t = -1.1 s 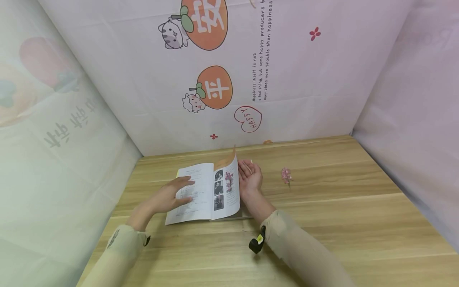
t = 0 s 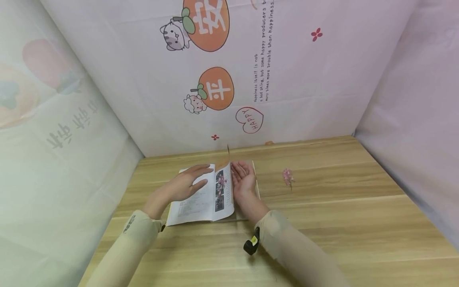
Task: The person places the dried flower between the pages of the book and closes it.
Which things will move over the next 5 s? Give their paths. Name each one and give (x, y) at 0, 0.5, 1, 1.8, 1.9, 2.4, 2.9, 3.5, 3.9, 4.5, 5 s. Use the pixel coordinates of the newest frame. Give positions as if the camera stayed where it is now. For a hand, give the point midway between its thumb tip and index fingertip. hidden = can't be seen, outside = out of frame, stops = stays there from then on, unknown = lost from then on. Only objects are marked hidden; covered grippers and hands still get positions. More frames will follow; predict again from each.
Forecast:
left hand: (214, 176) (217, 173) (218, 169) (215, 172) (213, 172) (203, 177) (198, 180) (190, 187) (185, 192) (184, 199) (186, 202)
right hand: (247, 163) (245, 163) (242, 163) (233, 161) (233, 160) (239, 160) (246, 159) (250, 158) (253, 158) (259, 156) (264, 152)

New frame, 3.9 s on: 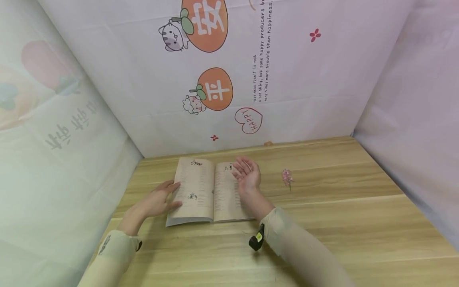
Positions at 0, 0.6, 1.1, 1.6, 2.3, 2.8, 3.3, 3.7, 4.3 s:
left hand: (184, 192) (183, 200) (185, 202) (185, 203) (184, 203) (185, 204) (187, 205) (189, 209) (187, 211)
right hand: (252, 159) (258, 156) (263, 152) (266, 150) (271, 147) (275, 145) (283, 143) (287, 143) (288, 145)

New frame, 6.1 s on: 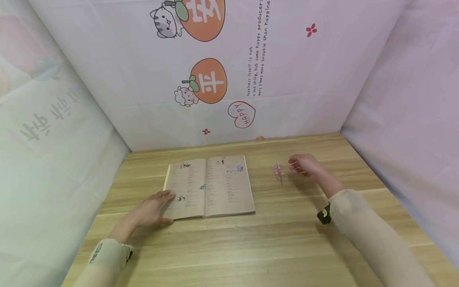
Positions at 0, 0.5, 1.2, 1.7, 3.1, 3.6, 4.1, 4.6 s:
pink dried flower sprig: (278, 171) (278, 171) (278, 171) (278, 171) (278, 171) (274, 172) (273, 170) (272, 158)
right hand: (294, 160) (296, 164) (296, 175) (294, 181) (288, 187) (287, 186) (287, 183) (285, 172)

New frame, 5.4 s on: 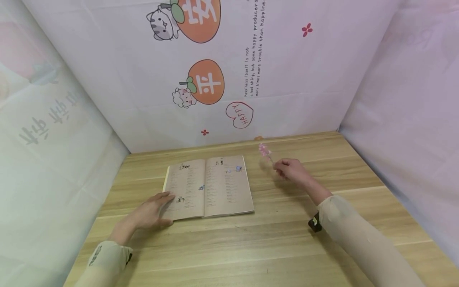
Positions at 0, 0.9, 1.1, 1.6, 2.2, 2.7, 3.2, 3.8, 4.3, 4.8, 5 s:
pink dried flower sprig: (266, 152) (257, 154) (255, 153) (248, 157) (242, 160) (238, 163) (232, 165) (227, 170) (225, 174) (224, 177) (223, 179)
right hand: (279, 166) (271, 168) (269, 169) (263, 171) (257, 173) (254, 174) (248, 176) (244, 180) (241, 183) stops

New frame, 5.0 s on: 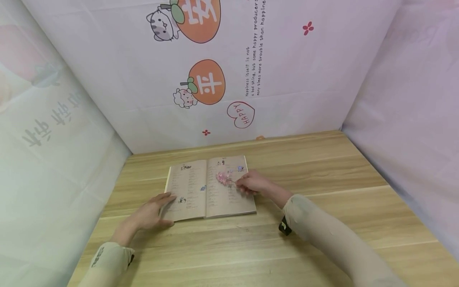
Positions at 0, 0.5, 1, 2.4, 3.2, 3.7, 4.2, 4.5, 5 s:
right hand: (242, 187) (243, 188) (248, 183) (260, 163) (257, 165) (256, 166) stops

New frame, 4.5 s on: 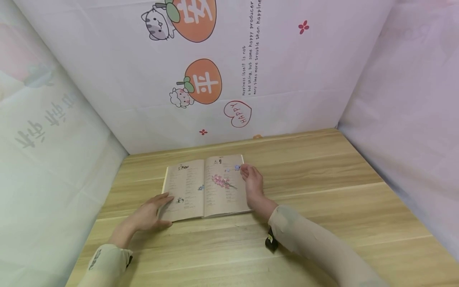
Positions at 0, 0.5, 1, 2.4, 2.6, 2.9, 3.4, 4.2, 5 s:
pink dried flower sprig: (221, 182) (221, 182) (221, 182) (221, 182) (221, 182) (221, 182) (213, 180) (208, 184) (206, 187)

